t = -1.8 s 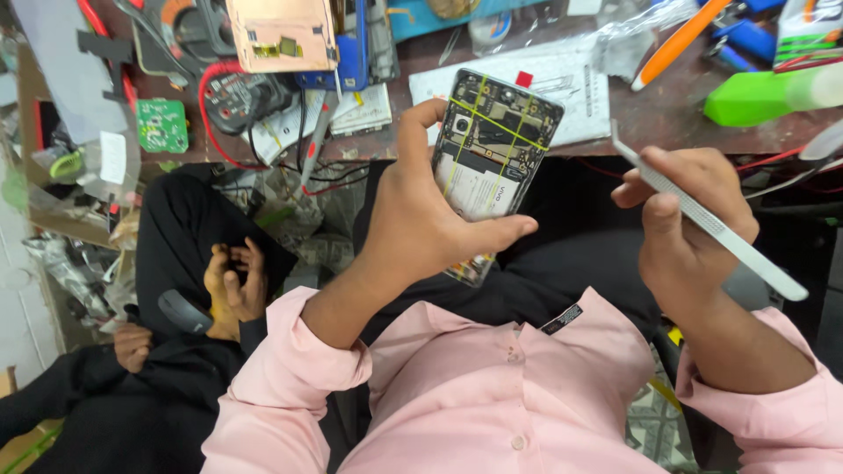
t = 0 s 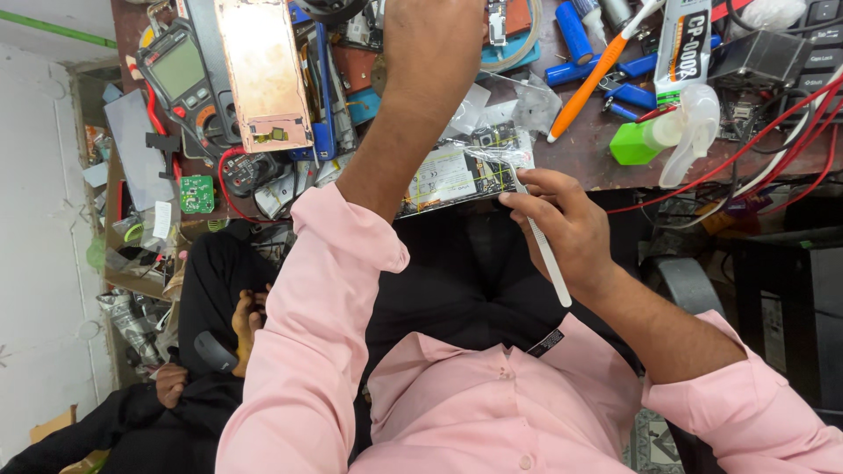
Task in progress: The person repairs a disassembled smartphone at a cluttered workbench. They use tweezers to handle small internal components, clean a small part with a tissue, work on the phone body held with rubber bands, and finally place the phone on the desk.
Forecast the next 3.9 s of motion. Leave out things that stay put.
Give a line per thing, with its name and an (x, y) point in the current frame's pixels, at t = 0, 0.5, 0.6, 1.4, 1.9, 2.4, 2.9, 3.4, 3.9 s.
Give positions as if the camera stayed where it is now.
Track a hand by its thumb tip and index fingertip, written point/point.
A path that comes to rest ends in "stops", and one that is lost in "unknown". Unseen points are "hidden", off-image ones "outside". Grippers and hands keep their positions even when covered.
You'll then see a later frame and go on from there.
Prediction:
curved metal tweezers: (541, 242) (540, 242) (541, 243) (570, 278) (572, 298) (598, 308) (622, 322) (604, 312) (612, 316)
small black camera module: hidden hidden hidden (487, 253) (508, 299) (526, 310) (532, 320) stops
right hand: (515, 208)/(508, 197) (508, 211)/(505, 200) (509, 210)/(506, 201) (531, 289)/(547, 271) (514, 316)/(542, 307) (538, 333)/(575, 327) (567, 344)/(586, 341) (547, 348)/(565, 328) (552, 348)/(574, 332)

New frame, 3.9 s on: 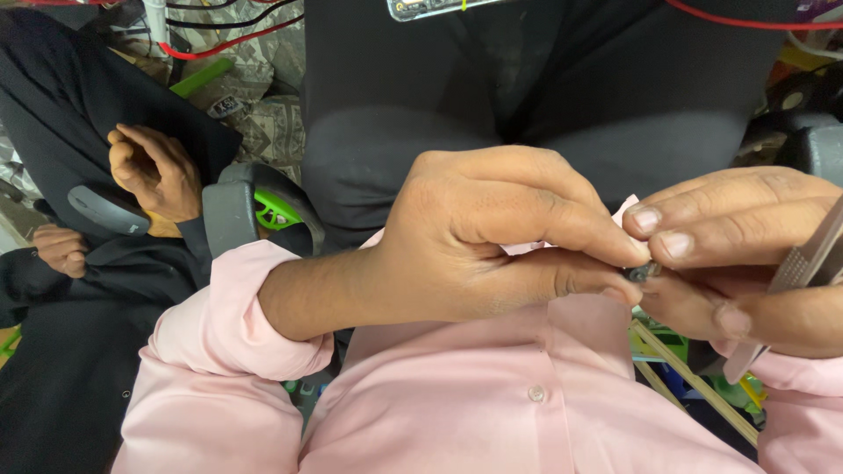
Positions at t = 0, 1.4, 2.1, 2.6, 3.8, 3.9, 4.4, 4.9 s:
curved metal tweezers: (798, 276) (742, 216) (754, 189) outside outside outside outside (673, 148)
small black camera module: (640, 273) (626, 180) (618, 179) (616, 166) (625, 161) (626, 158) (577, 116) (549, 140)
left hand: (613, 296)/(631, 248) (602, 199)/(620, 179) (603, 194)/(613, 159) (597, 178)/(607, 147) (599, 181)/(611, 143) (597, 179)/(609, 141) (562, 146)/(559, 107) (550, 157)/(541, 129)
right hand: (629, 287)/(712, 296) (622, 191)/(717, 221) (612, 199)/(717, 204) (721, 37)/outside outside outside outside (557, 159)/(636, 166)

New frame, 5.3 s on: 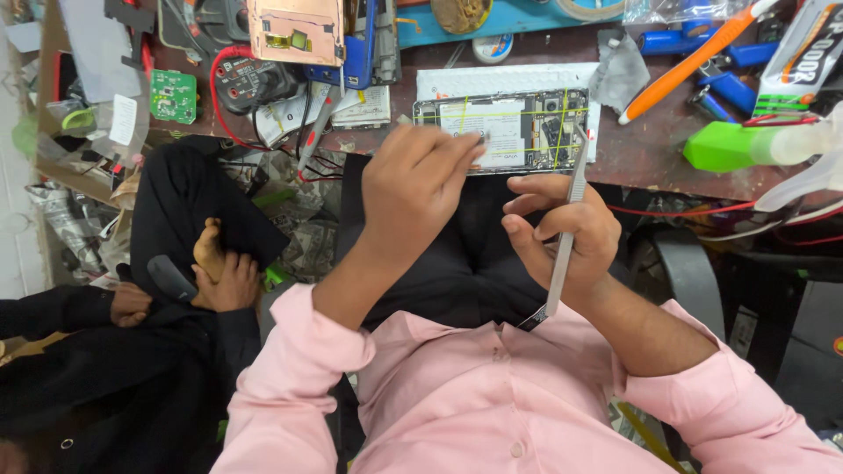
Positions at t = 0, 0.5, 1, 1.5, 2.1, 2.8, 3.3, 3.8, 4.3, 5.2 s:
curved metal tweezers: (569, 224) (598, 210) (619, 198) (647, 167) (652, 145) (654, 138) stops
small black camera module: (481, 141) hidden hidden hidden hidden hidden (503, 114) stops
clear plastic bag with white label: (685, 13) (685, 13) outside (704, 60) stops
left hand: (480, 156)/(475, 143) (549, 75)/(534, 71) outside (590, 44)/(600, 28) (545, 62)/(557, 43) outside outside outside outside unknown
right hand: (505, 215)/(545, 225) (533, 189)/(573, 204) (560, 178)/(595, 192) (582, 155)/(618, 166) (593, 126)/(628, 138) (600, 122)/(630, 130) stops

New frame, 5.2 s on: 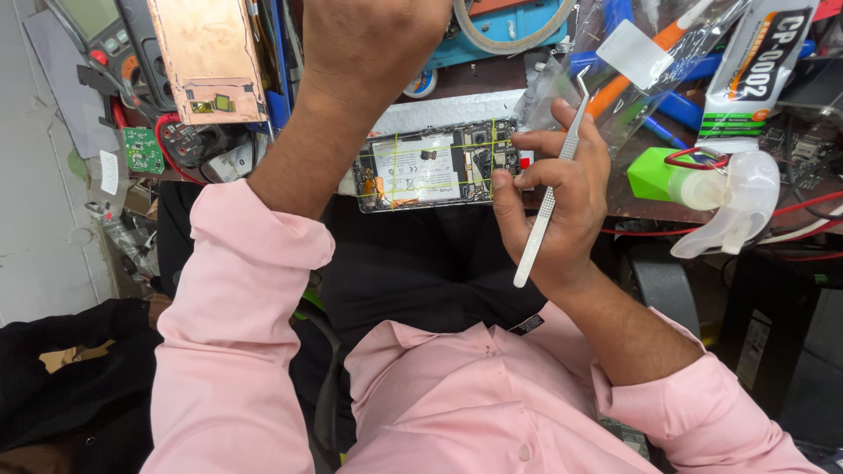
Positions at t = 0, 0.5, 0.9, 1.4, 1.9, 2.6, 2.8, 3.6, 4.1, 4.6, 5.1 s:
curved metal tweezers: (556, 182) (553, 185) (551, 187) (531, 274) (487, 294) (453, 214) (461, 231) (516, 234) (506, 237) (498, 234) (480, 236)
small black camera module: hidden hidden hidden (434, 250) (434, 280) (420, 179) (421, 178) (426, 173) (425, 170) stops
right hand: (501, 170)/(528, 177) (499, 170)/(525, 176) (500, 171)/(524, 181) (471, 274)/(511, 255) (424, 292)/(470, 301) (412, 192)/(438, 205) (432, 237)/(459, 188) (475, 202)/(478, 188) (474, 203)/(470, 191) (465, 195)/(463, 191) (462, 202)/(454, 196)

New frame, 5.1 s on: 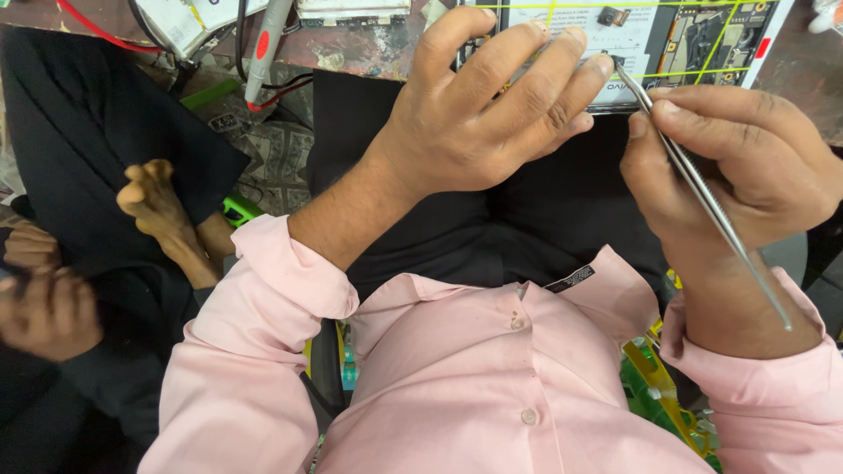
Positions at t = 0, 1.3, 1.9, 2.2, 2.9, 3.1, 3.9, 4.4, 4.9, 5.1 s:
curved metal tweezers: (705, 195) (619, 189) (629, 188) (641, 183) (811, 136) (817, 139) (784, 196) (732, 251) (840, 195) (786, 186)
left hand: (557, 105)/(588, 60) (548, 101)/(572, 55) (546, 96)/(572, 55) (546, 92)/(571, 54) (553, 103)/(574, 51) (574, 89)/(588, 56) (608, 133)/(635, 114) (585, 158)/(574, 162) (574, 240)/(531, 240) (601, 149)/(610, 96)
right hand: (656, 132)/(662, 123) (616, 109)/(612, 117) (625, 101)/(620, 108) (634, 100)/(638, 113) (759, 116)/(755, 116) (781, 118)/(758, 121) (685, 157)/(693, 146) (647, 216)/(668, 190) (785, 149)/(813, 106) (701, 121)/(731, 99)

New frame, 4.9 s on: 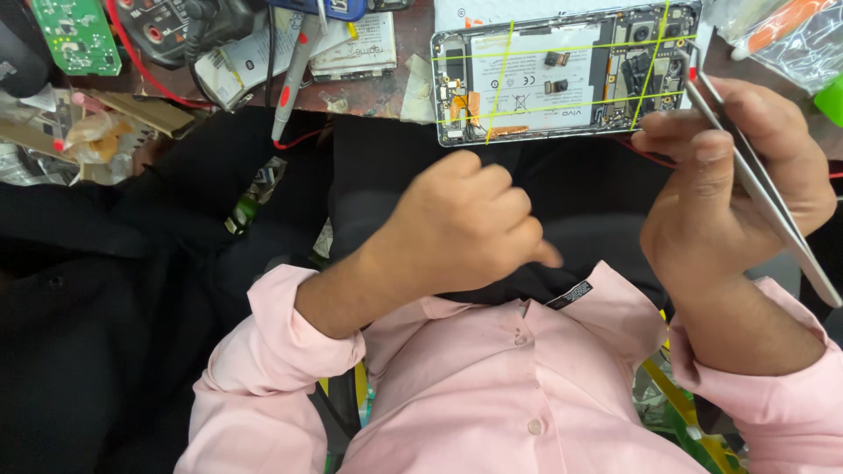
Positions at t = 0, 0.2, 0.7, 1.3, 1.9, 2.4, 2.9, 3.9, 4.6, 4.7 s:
curved metal tweezers: (757, 178) (718, 176) (706, 169) (703, 167) (700, 164) (689, 165) (682, 172) (672, 180) (643, 188) (639, 187)
small black camera module: (556, 87) (556, 87) (566, 75) (569, 74) (569, 78) (568, 81) (567, 81) (564, 78) (559, 83) (559, 83)
left hand: (542, 236)/(502, 236) (545, 150)/(540, 106) (560, 83)/(565, 56) (558, 80)/(562, 60) (556, 85)/(577, 56) (562, 85)/(566, 63) (553, 88)/(561, 67) (551, 86)/(551, 68) (542, 87)/(532, 71) (544, 87)/(534, 71)
right hand: (703, 142)/(724, 105) (639, 127)/(660, 106) (632, 128)/(645, 112) (624, 127)/(638, 114) (622, 125)/(633, 112) (619, 128)/(632, 119) (613, 130)/(624, 121) (608, 134)/(616, 122) (595, 135)/(602, 123) (595, 134)/(599, 122)

